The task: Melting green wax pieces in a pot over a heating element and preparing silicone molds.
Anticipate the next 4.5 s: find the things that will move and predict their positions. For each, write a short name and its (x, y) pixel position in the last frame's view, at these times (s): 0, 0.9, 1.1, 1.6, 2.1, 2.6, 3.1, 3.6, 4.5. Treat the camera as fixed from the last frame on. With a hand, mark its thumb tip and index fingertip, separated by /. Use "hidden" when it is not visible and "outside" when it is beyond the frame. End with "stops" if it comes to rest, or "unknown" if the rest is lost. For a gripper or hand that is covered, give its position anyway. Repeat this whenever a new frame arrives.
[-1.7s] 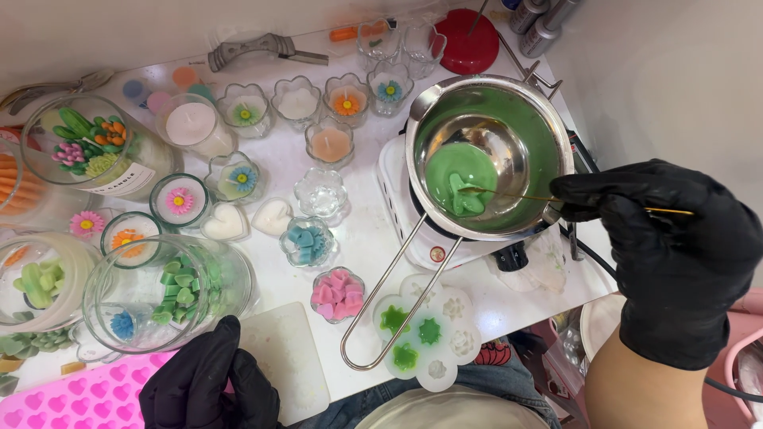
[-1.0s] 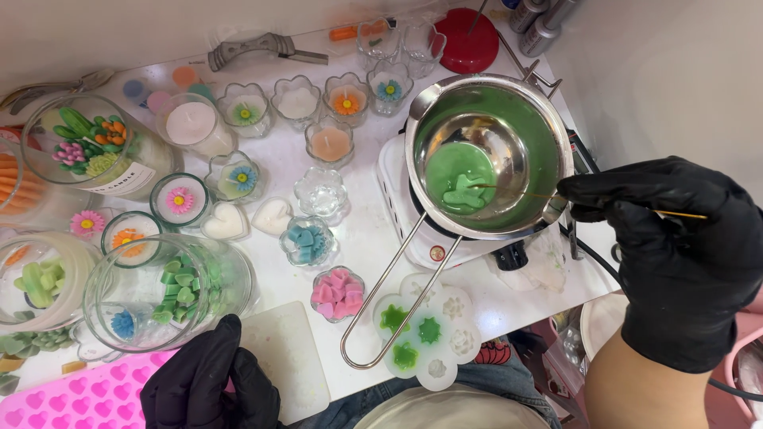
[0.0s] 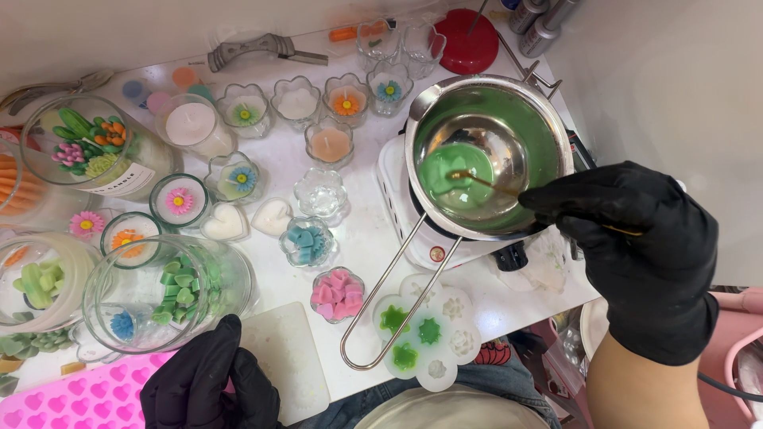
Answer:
long thin gold stirring spoon: (510, 193) (529, 210) (526, 189) (506, 186) (533, 195) (493, 194) (500, 208) (521, 194) (560, 163)
left hand: (235, 352)/(232, 337) (235, 349)/(234, 340) (236, 347)/(235, 339) (238, 351)/(235, 333) (251, 351)/(243, 328) (248, 351)/(244, 332) (249, 356)/(245, 338) stops
right hand: (561, 207)/(568, 196) (575, 217)/(586, 206) (574, 217)/(578, 204) (570, 205)/(574, 191) (586, 196)/(581, 184) (557, 202)/(563, 196) (559, 210)/(559, 200) (586, 194)/(592, 190) (620, 153)/(626, 154)

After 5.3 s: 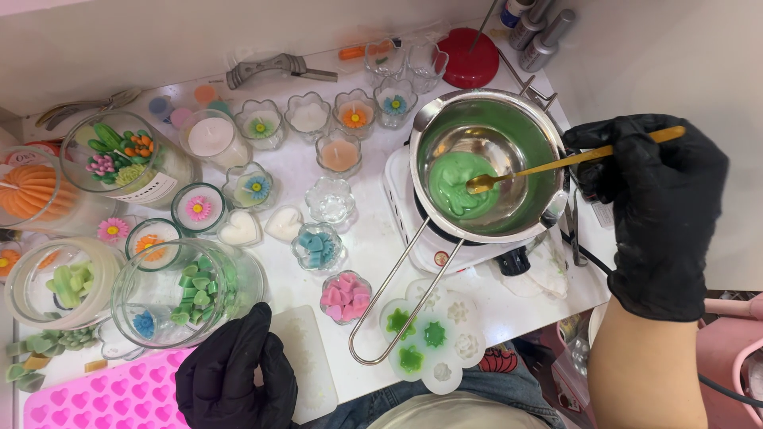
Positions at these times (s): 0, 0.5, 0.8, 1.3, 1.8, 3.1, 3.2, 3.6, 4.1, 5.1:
long thin gold stirring spoon: (565, 161) (522, 201) (510, 203) (512, 204) (515, 192) (500, 191) (504, 198) (500, 200) (520, 206) (531, 186)
right hand: (621, 127)/(602, 134) (587, 201)/(595, 191) (564, 210)/(577, 198) (568, 202)/(574, 199) (568, 205)/(577, 198) (548, 201)/(565, 188) (550, 203)/(564, 192) (551, 194)/(557, 187) (570, 191)/(560, 190) (589, 186)/(573, 182)

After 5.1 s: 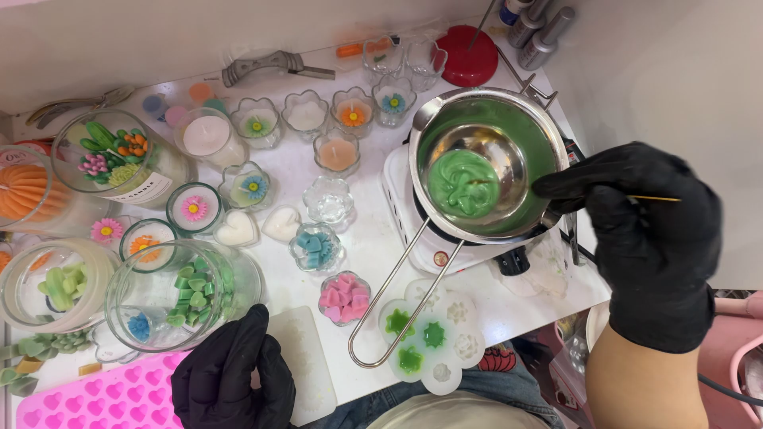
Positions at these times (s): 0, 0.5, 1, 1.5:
long thin gold stirring spoon: (528, 187) (557, 145) (551, 149) (560, 151)
right hand: (587, 187)/(571, 183) (605, 122)/(608, 122) (600, 115)/(588, 122) (612, 117)/(599, 112)

